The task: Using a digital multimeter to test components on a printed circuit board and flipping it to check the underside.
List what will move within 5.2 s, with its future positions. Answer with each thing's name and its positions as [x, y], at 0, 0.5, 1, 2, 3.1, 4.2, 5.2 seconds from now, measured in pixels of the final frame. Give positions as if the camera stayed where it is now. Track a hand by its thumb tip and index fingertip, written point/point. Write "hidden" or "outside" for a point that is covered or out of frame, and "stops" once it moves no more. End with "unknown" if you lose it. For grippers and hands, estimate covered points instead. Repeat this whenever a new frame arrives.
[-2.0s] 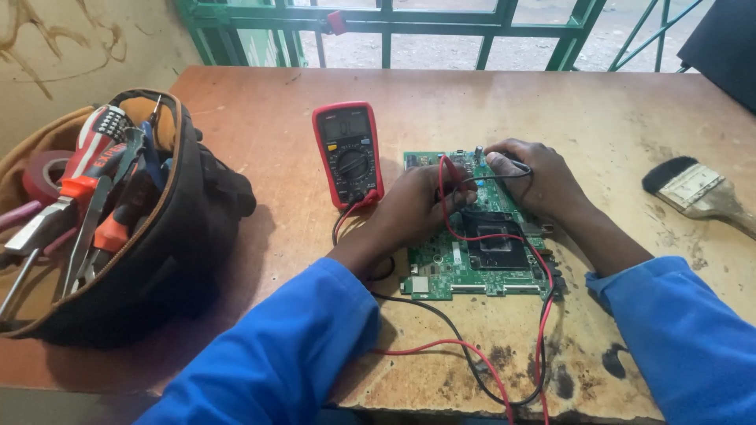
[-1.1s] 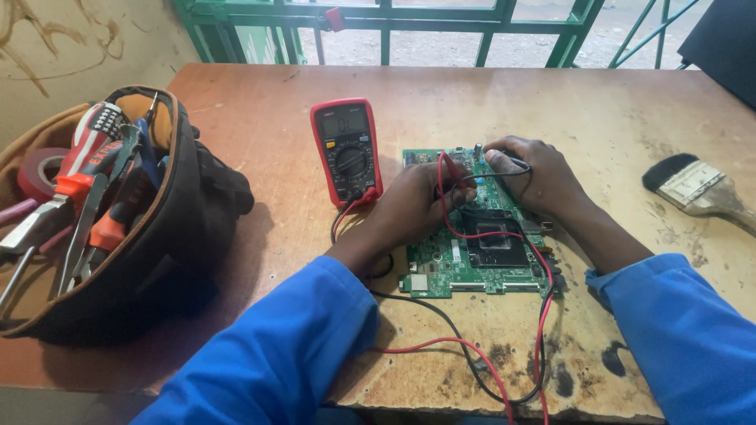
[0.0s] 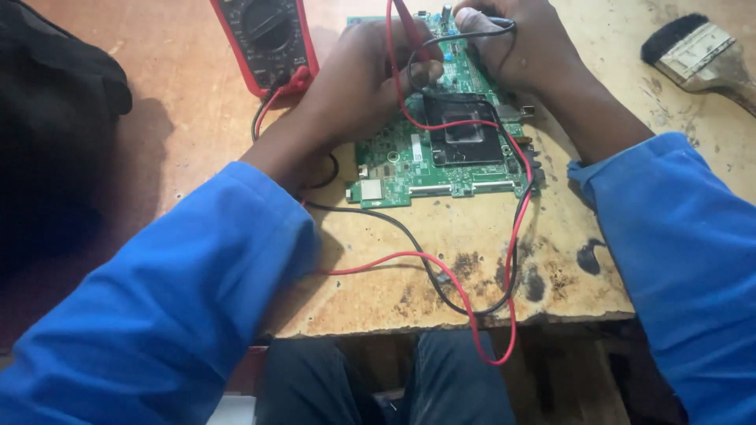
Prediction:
red multimeter probe: [411, 28] [410, 25] [406, 42] [419, 38] [414, 40] [413, 42] [420, 41]
left hand: [437, 66]/[430, 69] [439, 61]/[424, 72] [440, 54]/[429, 60] [436, 58]/[426, 56] [443, 67]/[440, 55] [435, 72]/[443, 50] [435, 54]/[432, 51]
right hand: [467, 14]/[461, 21] [466, 12]/[460, 21] [436, 33]/[458, 61] [453, 24]/[472, 64] [465, 7]/[456, 11] [466, 14]/[457, 8] [460, 37]/[486, 69]

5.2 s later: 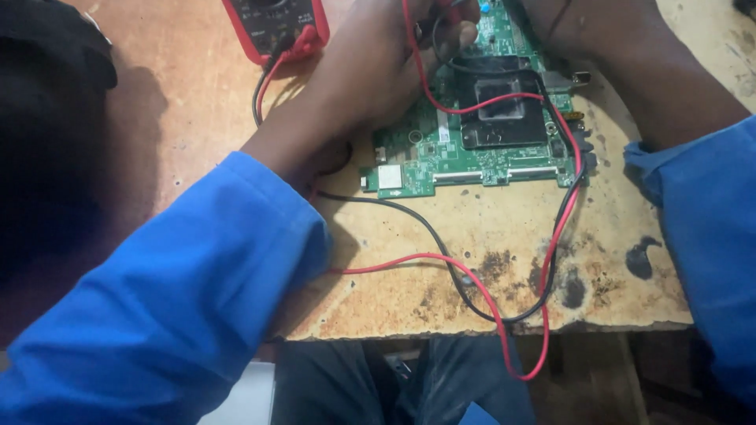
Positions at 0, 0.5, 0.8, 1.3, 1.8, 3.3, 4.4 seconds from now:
red multimeter probe: [451, 12] outside outside [441, 9] [437, 6] [444, 13] outside
left hand: [469, 28]/[465, 23] [477, 35]/[462, 29] [467, 34]/[467, 27] [469, 46]/[480, 20] [471, 40]/[479, 24] [462, 49]/[474, 28] outside
right hand: outside/[525, 35] outside outside outside outside outside outside

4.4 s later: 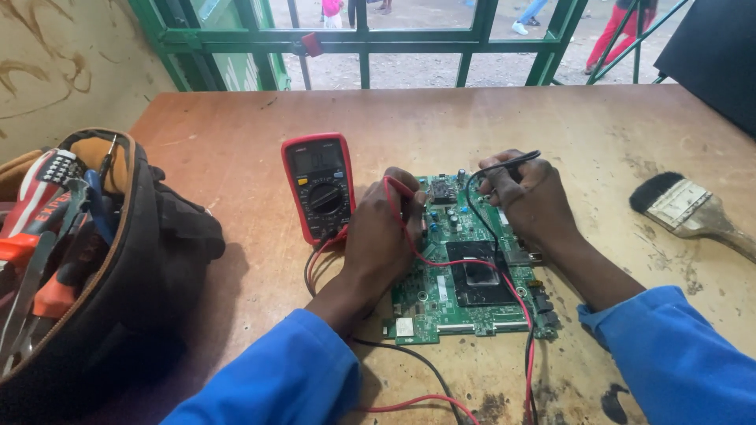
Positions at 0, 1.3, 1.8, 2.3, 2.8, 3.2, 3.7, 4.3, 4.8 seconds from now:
red multimeter probe: [404, 189] [418, 201] [418, 200] [416, 200] [425, 196] [421, 193] [418, 197] stops
black multimeter probe: [515, 161] [502, 185] [497, 188] [495, 196] [492, 198] [494, 198] [490, 200] [540, 163] [531, 168]
left hand: [418, 194]/[416, 192] [428, 211]/[431, 208] [428, 213]/[430, 208] [427, 211]/[429, 206] [430, 210]/[433, 210] [425, 214]/[431, 211] [433, 210]/[434, 207] [429, 211]/[429, 209] [432, 205]/[436, 203]
right hand: [492, 161]/[478, 176] [470, 179]/[463, 187] [467, 182]/[460, 187] [458, 182]/[453, 182] [456, 184]/[452, 188] [457, 181]/[454, 191] [457, 188]/[453, 186] [508, 145]/[504, 185] [501, 170]/[512, 181]

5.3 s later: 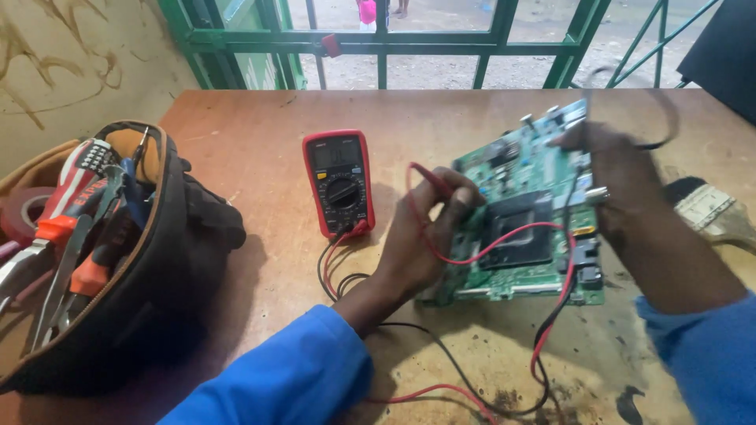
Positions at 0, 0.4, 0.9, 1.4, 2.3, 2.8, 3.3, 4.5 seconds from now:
green printed circuit board: [520, 215] [502, 234] [522, 251] [526, 250] [511, 225] [495, 202] stops
red multimeter probe: [435, 182] [425, 180] [422, 178] [436, 169] [417, 169] [419, 167] [411, 155] [437, 204]
black multimeter probe: [626, 146] [565, 154] [501, 210] [510, 182] [465, 210] [471, 230] [489, 216] [550, 171]
left hand: [468, 190]/[472, 203] [463, 198]/[475, 186] [445, 205]/[444, 229] [444, 207]/[471, 215] [426, 186]/[444, 186] [424, 185]/[436, 193] [424, 165]/[453, 190] [449, 200]/[446, 193]
right hand: [562, 141]/[555, 144] [544, 128]/[512, 135] [526, 151]/[457, 223] [513, 156]/[460, 168] [468, 307]/[437, 215] [469, 273]/[444, 216] [480, 286]/[457, 198] [521, 171]/[515, 156]

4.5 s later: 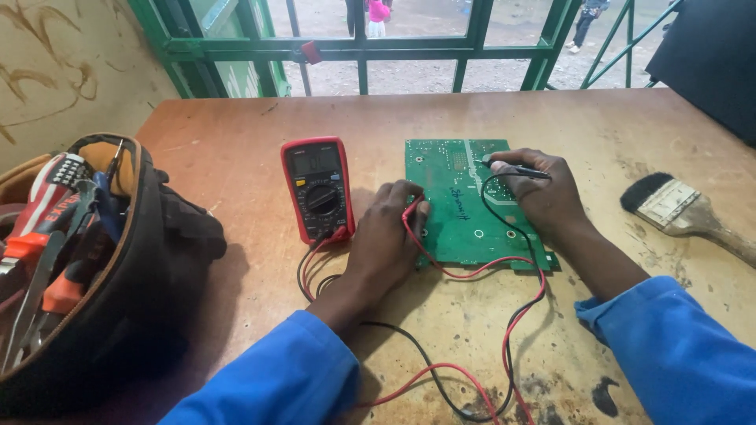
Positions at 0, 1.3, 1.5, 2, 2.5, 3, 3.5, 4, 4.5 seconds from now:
red multimeter probe: [413, 207] [392, 207] [386, 211] [396, 213] [399, 219] [402, 224] stops
black multimeter probe: [522, 171] [513, 170] [513, 170] [517, 167] [539, 167] stops
left hand: [424, 203]/[422, 195] [402, 203]/[402, 198] [390, 202]/[397, 200] [408, 205]/[406, 199] [411, 213]/[407, 203] [407, 216]/[405, 206] stops
right hand: [495, 172]/[488, 157] [488, 177]/[482, 161] [488, 182]/[482, 163] [492, 176]/[483, 161] [507, 167]/[501, 158] [512, 166]/[506, 169] [504, 171]/[500, 175] [512, 165]/[505, 167] [514, 168]/[508, 172]

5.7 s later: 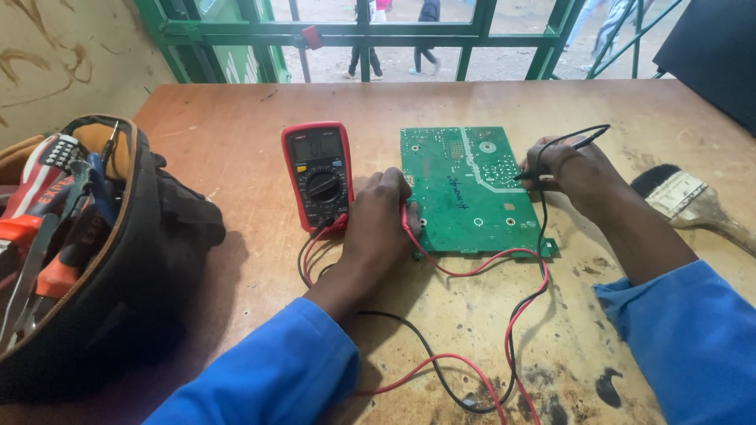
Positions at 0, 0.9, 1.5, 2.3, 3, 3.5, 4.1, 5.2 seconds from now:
right hand: [542, 160]/[528, 166] [534, 149]/[531, 148] [531, 152]/[525, 154] [533, 145]/[529, 152] [541, 160]/[540, 169] [542, 151]/[541, 159] [543, 146]/[540, 156] [545, 155]/[542, 168]

